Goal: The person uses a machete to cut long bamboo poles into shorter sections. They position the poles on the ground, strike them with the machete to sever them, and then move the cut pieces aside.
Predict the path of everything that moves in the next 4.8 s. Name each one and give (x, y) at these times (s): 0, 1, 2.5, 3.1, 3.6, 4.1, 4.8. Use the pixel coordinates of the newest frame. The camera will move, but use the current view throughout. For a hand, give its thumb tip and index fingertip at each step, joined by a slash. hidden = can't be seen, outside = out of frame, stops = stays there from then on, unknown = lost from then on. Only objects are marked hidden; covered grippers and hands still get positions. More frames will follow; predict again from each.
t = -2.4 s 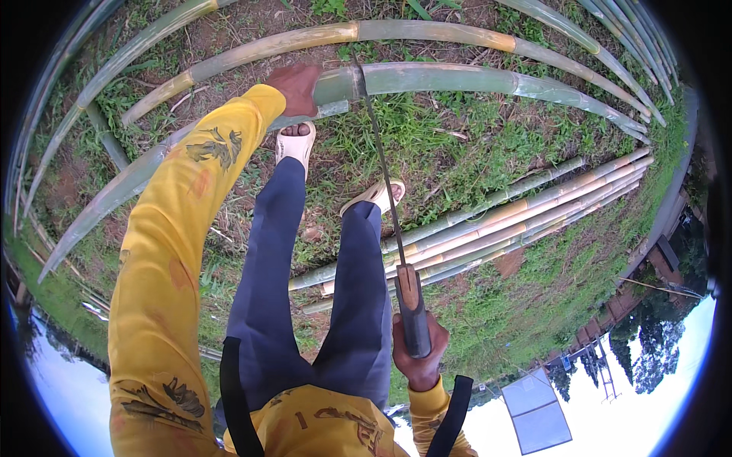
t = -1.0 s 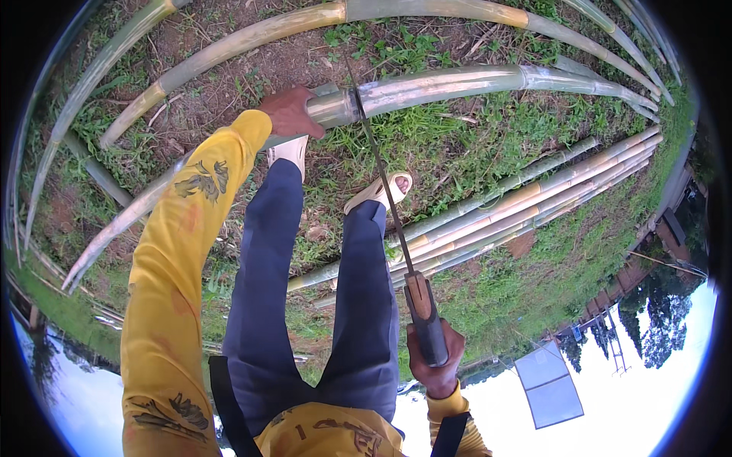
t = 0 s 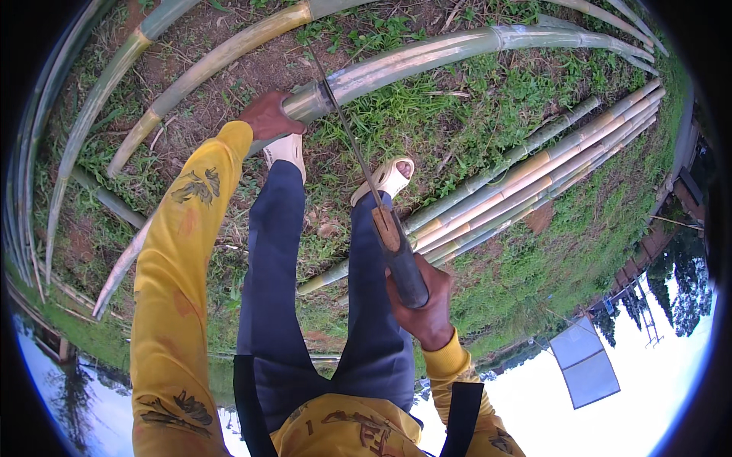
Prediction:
hand saw with wooden handle: (380, 206) (365, 169) (454, 218) (435, 215) (392, 183) (368, 171) (344, 180)
thick green bamboo pole with a pale scar: (149, 228) (151, 217) (136, 225) (130, 229) (167, 148) (213, 107) (207, 111)
green bamboo offcut with white patches: (492, 40) (496, 38) (449, 15) stops
left hand: (300, 129)/(293, 107) (304, 129)/(296, 105) (277, 119)/(265, 80) (268, 79)/(255, 52) (253, 79)/(246, 48) (253, 84)/(256, 52) (249, 81)/(259, 49)
right hand: (391, 274)/(395, 266) (374, 247)/(383, 232) (456, 347)/(469, 334) (449, 321)/(462, 328) (405, 293)/(420, 284) (385, 271)/(395, 254) (359, 270)/(367, 263)

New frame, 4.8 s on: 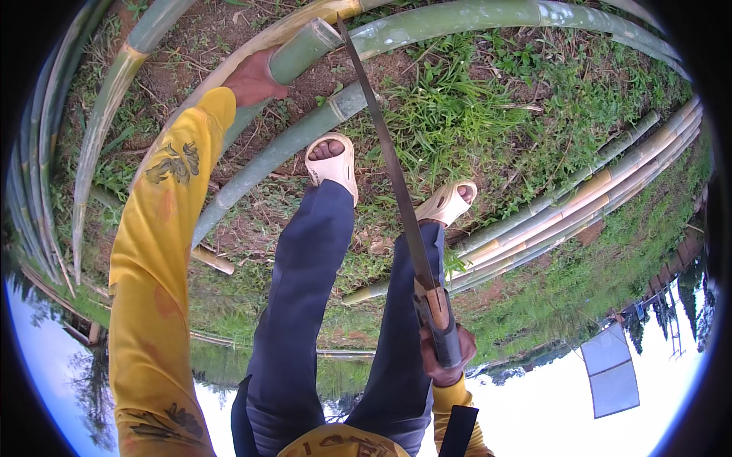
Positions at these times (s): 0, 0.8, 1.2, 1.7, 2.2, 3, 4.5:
hand saw with wooden handle: (409, 223) (411, 236) (416, 212) (386, 143) (402, 182) (528, 133) outside
thick green bamboo pole with a pale scar: (232, 131) (240, 131) (247, 140) (233, 147) (243, 154) (211, 190) (233, 446)
left hand: (283, 91)/(291, 50) (288, 96)/(290, 56) (293, 105)/(293, 67) (288, 104)/(291, 65) (292, 119)/(300, 84) (289, 135)/(274, 97) outside
right hand: (423, 331)/(433, 325) (426, 350)/(438, 340) (421, 317)/(432, 303) (387, 210)/(398, 196) (413, 254)/(418, 246) (486, 187)/(505, 164) outside

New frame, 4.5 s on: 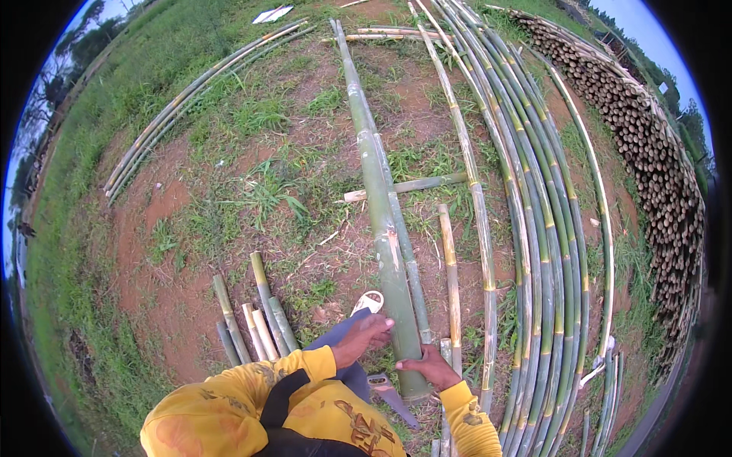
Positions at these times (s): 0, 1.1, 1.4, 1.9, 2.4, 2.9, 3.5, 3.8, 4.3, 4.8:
thick green bamboo pole with a pale scar: (381, 206) (98, 200) (116, 155) (162, 127) (145, 121) (142, 127) (136, 119) (116, 126) (135, 151) (232, 70)
left hand: (390, 321)/(391, 325) (127, 239)/(124, 236) (95, 232)/(97, 234) (74, 241)/(81, 250) (66, 220)/(72, 233) (70, 206)/(75, 216) (64, 195)/(69, 205) (63, 182)/(67, 189) (111, 185)/(113, 195) (117, 162)/(119, 168)
right hand: (398, 366)/(399, 353) (100, 281)/(107, 286) (90, 246)/(101, 271) (176, 112)/(187, 115) (172, 97)/(181, 110) (157, 107)/(162, 112) (135, 109)/(139, 113) (133, 109)/(137, 113) (149, 123)/(152, 127) (161, 138)/(163, 139)

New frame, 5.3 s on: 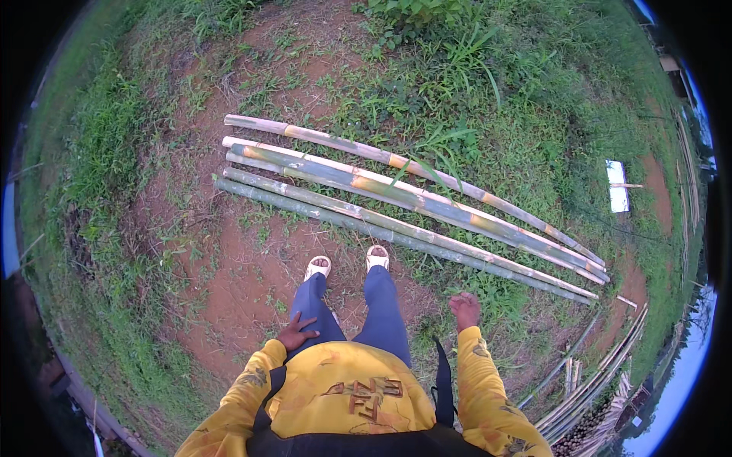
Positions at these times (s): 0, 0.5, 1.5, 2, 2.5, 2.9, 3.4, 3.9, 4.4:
left hand: (318, 334)/(312, 319) (254, 265)/(256, 256) (366, 375)/(373, 371) (396, 390)/(399, 385) (412, 437)/(414, 432) (410, 438)/(412, 432) outside outside outside
right hand: (459, 301)/(462, 294) (330, 386)/(332, 389) (294, 420)/(293, 418) (302, 407)/(303, 404) outside outside/(345, 455) outside outside outside

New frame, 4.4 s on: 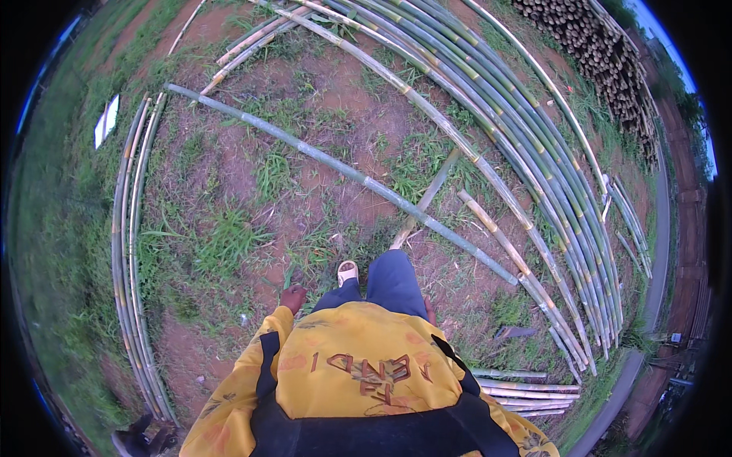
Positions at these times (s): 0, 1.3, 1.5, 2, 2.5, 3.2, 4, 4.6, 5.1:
long thick green bamboo pole with yellow nodes: hidden (474, 125) (474, 125) (474, 125) (474, 125) (474, 125) (427, 91) (445, 89) (455, 97)
left hand: (306, 288)/(305, 288) (321, 232)/(314, 229) (331, 188)/(326, 187) (334, 88)/(333, 91) (357, 98)/(351, 105) (427, 61)/(438, 52) (417, 59)/(425, 57) (418, 54)/(426, 53) (423, 66)/(428, 64)
right hand: (424, 300)/(426, 302) (439, 220)/(440, 214) (435, 203)/(435, 199) (447, 113)/(447, 118) (465, 113)/(469, 114) (454, 141)/(457, 151) (454, 138)/(454, 147) (512, 124)/(498, 139) (502, 121)/(495, 133)

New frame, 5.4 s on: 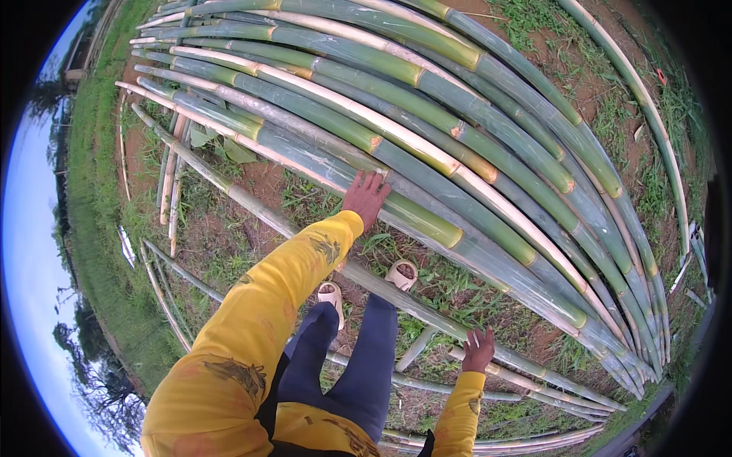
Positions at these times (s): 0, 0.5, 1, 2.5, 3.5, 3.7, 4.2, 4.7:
slender grey-green bamboo pole: (337, 359) (337, 359) (337, 359) (378, 374) (286, 400) (260, 397) (210, 366) (181, 296)
left hand: (377, 203)/(385, 181) (339, 257)/(327, 244) (305, 245)/(297, 245) (347, 291)/(362, 280) (291, 352)/(282, 353) (290, 350)/(297, 348) (292, 352)/(299, 347) (290, 275)/(306, 268)
right hand: (492, 328)/(490, 327) (443, 287)/(458, 279) (400, 310)/(422, 284) (375, 358)/(377, 348) (392, 420)/(404, 411) (403, 431)/(416, 423) (446, 439)/(456, 424) (493, 405)/(510, 382)

